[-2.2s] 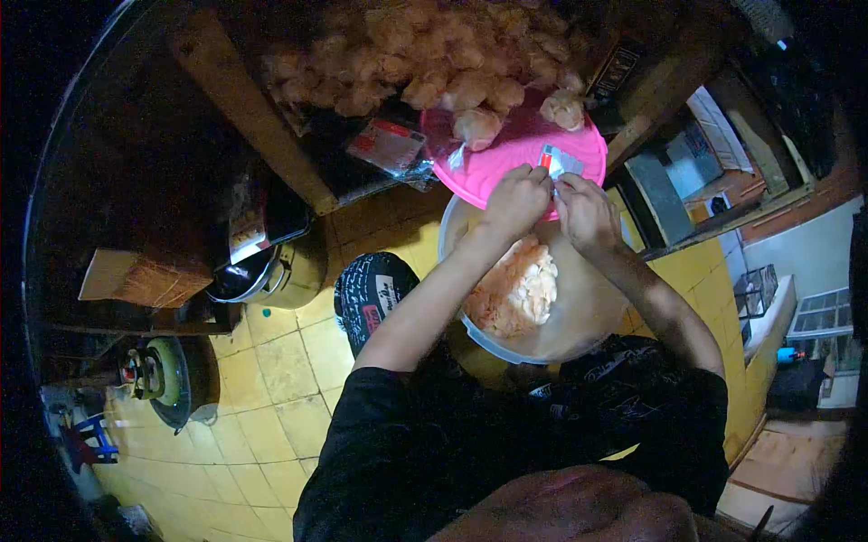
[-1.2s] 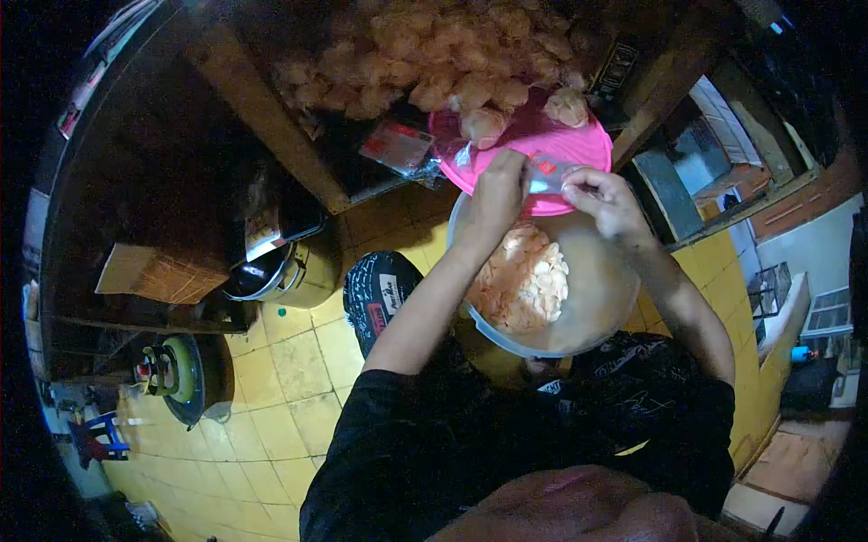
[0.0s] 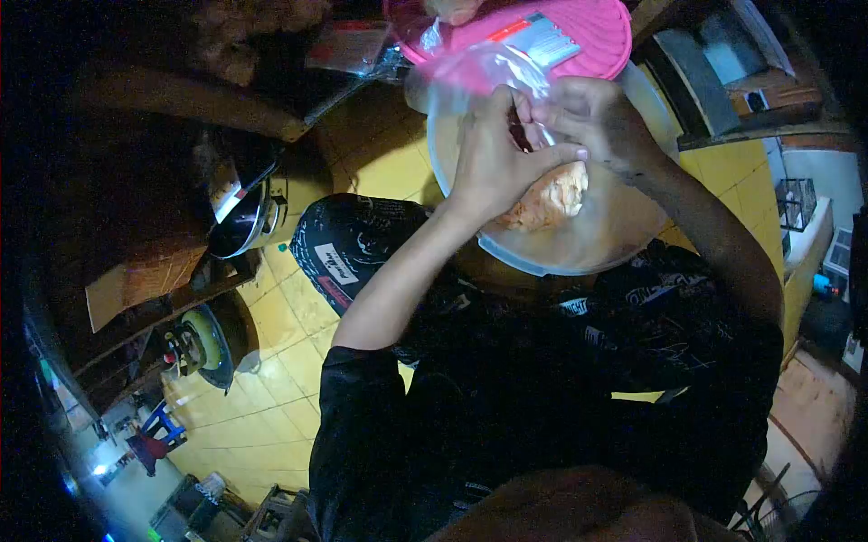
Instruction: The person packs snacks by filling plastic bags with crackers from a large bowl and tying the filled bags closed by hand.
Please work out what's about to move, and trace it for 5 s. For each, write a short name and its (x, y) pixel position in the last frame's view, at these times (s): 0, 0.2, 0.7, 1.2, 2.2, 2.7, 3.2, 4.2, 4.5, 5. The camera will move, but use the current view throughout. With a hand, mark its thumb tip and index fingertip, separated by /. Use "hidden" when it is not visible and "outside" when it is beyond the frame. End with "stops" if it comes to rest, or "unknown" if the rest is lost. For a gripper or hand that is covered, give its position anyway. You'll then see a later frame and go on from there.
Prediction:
clear plastic bag: (486, 76) (478, 78) (497, 117) (494, 139) (498, 138) (523, 140) (522, 152) (522, 155) (534, 163) (501, 143)
handful of white crackers: hidden hidden hidden hidden (528, 188) (551, 122) (533, 132) (524, 158) hidden hidden
left hand: (571, 145)/(524, 122) (552, 138)/(519, 119) (488, 113)/(481, 102) (470, 127)/(471, 129) (469, 122)/(479, 116) (533, 139)/(538, 116) (511, 131)/(515, 125) (525, 136)/(524, 124) (515, 156)/(523, 147) (475, 124)/(481, 116)
right hand: (542, 115)/(545, 115) (532, 113)/(531, 108) (526, 141)/(527, 148) (497, 141)/(500, 132) (538, 192)/(531, 180) (544, 134)/(538, 96) (541, 140)/(541, 111) (532, 153)/(530, 135) (531, 155)/(531, 142) (520, 209)/(508, 198)

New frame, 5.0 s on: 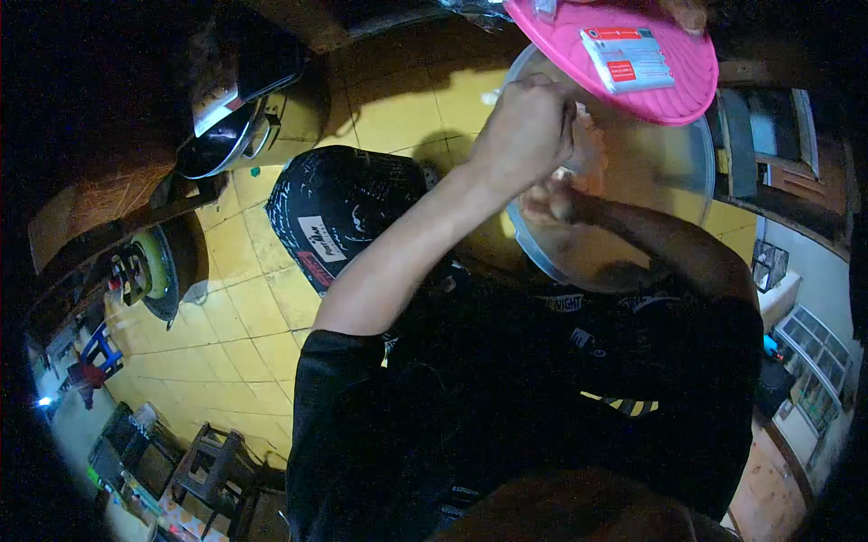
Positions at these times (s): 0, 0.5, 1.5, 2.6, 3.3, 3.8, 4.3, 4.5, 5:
clear plastic bag: (579, 142) (576, 136) (595, 157) (559, 136) (595, 173) (599, 161) (605, 161) (607, 158) (603, 168)
handful of white crackers: hidden (566, 211) (607, 148) hidden hidden hidden hidden hidden hidden
handful of white crackers: hidden hidden hidden hidden (614, 160) (622, 157) (638, 170) (653, 194) (618, 183)
left hand: (560, 111)/(568, 105) (558, 109)/(569, 103) (599, 148)/(604, 125) (547, 120)/(562, 107) (589, 175)/(602, 129) (600, 168)/(619, 119) (629, 156)/(621, 139) (627, 154)/(619, 139) (593, 153)/(613, 139)
right hand: (533, 198)/(522, 182) (574, 221)/(562, 203) (611, 170)/(609, 129) (520, 210)/(520, 198) (627, 183)/(611, 168) (631, 181)/(621, 160) (630, 185)/(612, 166) (658, 173)/(637, 154) (628, 179)/(617, 133)

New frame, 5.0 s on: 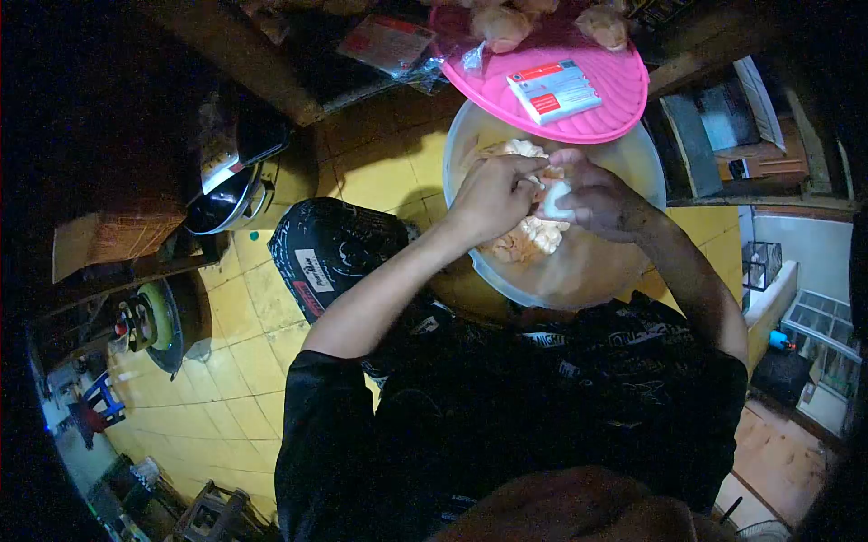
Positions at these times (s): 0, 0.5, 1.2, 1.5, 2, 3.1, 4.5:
clear plastic bag: (540, 190) (541, 197) (506, 170) (511, 166) (545, 202) (552, 181) (563, 183)
handful of white crackers: hidden hidden hidden (516, 234) (559, 184) hidden hidden
left hand: (528, 178)/(545, 163) (546, 195)/(553, 188) (474, 159)/(489, 152) (489, 164)/(497, 140) (529, 196)/(536, 175) (577, 222)/(571, 141) (581, 227)/(580, 154)
right hand: (560, 193)/(548, 158) (547, 194)/(548, 174) (497, 236)/(490, 247) (519, 239)/(510, 232) (558, 193)/(559, 180) (574, 151)/(574, 144) (563, 126)/(540, 127)

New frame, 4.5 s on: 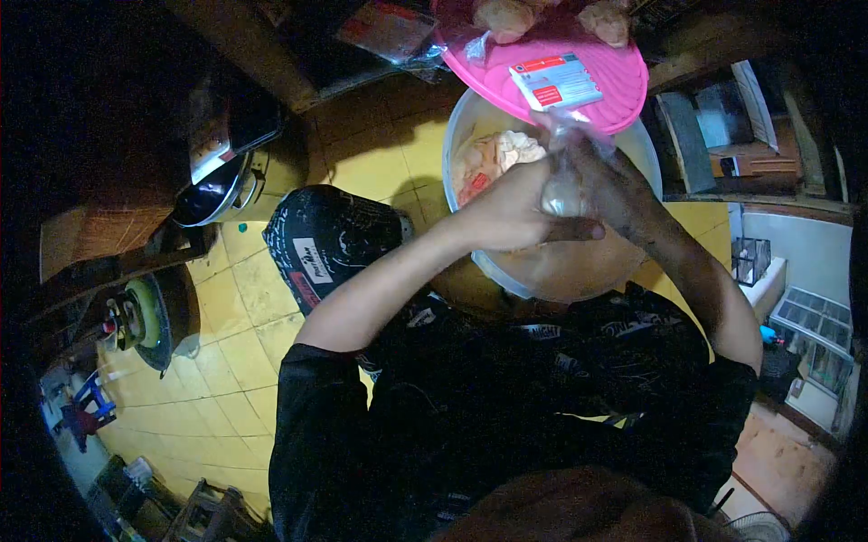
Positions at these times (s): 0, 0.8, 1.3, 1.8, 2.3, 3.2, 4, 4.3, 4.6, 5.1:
clear plastic bag: (570, 179) (548, 217) (569, 229) (552, 216) (468, 99) (554, 167) (530, 150) (527, 153) (518, 157) (561, 180)
left hand: (586, 223)/(587, 150) (573, 200)/(578, 183) (577, 193)/(585, 186) (562, 180)/(573, 180) (549, 114)/(559, 124) (529, 144)/(520, 146) (548, 144)/(538, 126) (545, 142)/(537, 125) (531, 131)/(535, 117) (558, 155)/(552, 137)
right hand: (575, 121)/(548, 120) (597, 171)/(585, 152) (601, 166)/(570, 129) (586, 151)/(578, 122) (557, 162)/(569, 130) (545, 145)/(541, 127) (557, 126)/(560, 109) (565, 119)/(561, 102) (555, 131)/(550, 111) (565, 146)/(576, 136)

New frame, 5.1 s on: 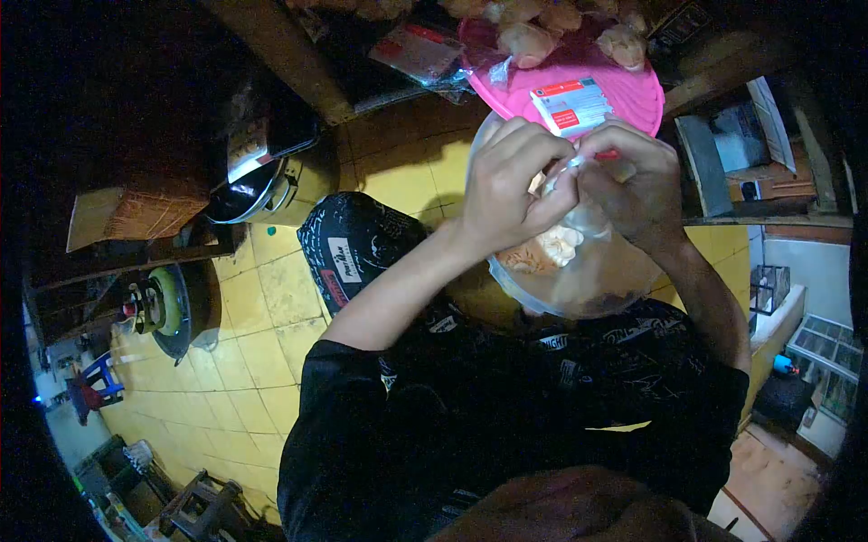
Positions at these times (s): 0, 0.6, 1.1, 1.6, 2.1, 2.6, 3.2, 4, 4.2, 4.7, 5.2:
red and white pack of plastic bags: (571, 106) (571, 106) (571, 106) (571, 106) (571, 106) (571, 106) (571, 106) (585, 121) (583, 119) (578, 118) (568, 113)
clear plastic bag: (566, 190) (564, 188) (567, 185) (554, 192) (564, 177) (594, 212) outside hidden hidden hidden hidden
left hand: (568, 172)/(562, 154) (566, 173)/(559, 157) (567, 187)/(565, 162) (562, 166)/(554, 154) (564, 162)/(570, 146) (584, 199)/(586, 179) (459, 42)/(451, 11) (562, 125)/(562, 117) (562, 135)/(570, 123) (572, 150)/(575, 135) (567, 140)/(565, 130)
right hand: (574, 163)/(584, 154) (577, 155)/(576, 140) (573, 173)/(575, 153) (577, 162)/(577, 153) (589, 164)/(592, 150) (605, 187)/(606, 187) (629, 157)/(619, 145) (600, 136)/(604, 126) (603, 135)/(598, 124) (600, 136)/(600, 134) (590, 141)/(589, 132)

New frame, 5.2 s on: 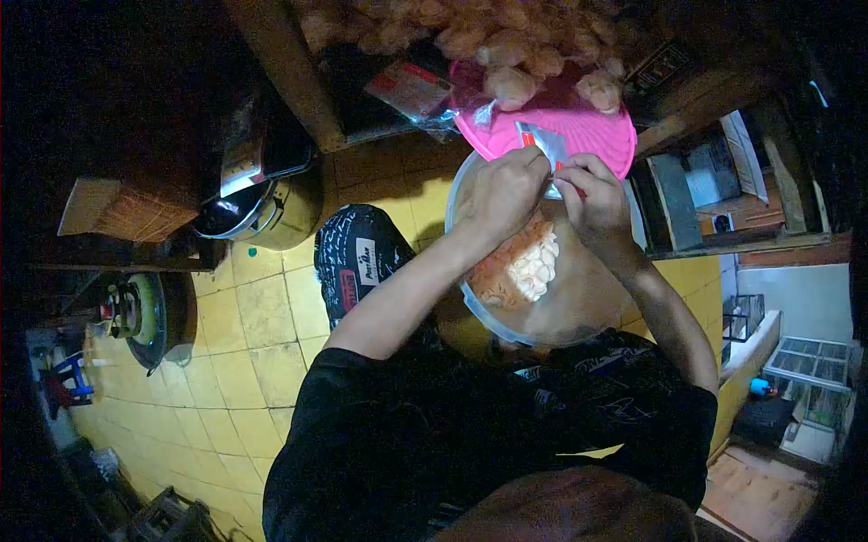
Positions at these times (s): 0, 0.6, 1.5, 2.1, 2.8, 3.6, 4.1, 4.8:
red and white pack of plastic bags: (545, 154) (523, 132) stops
clear plastic bag: hidden (569, 203) (547, 194) (540, 198) (498, 184) (505, 174) (510, 202) (541, 238)
left hand: (543, 179)/(541, 170) (520, 150)/(521, 135) (545, 208)/(536, 190) (531, 206)/(525, 197) (481, 181)/(487, 165) (486, 163)/(491, 163) (493, 178)/(505, 177) (544, 232)/(550, 199)
right hand: (564, 180)/(563, 172) (610, 179)/(605, 177) (549, 201)/(560, 214) (536, 202)/(545, 212) (506, 240)/(502, 239) (485, 207)/(484, 188) (483, 263)/(475, 242) (576, 219)/(572, 189)

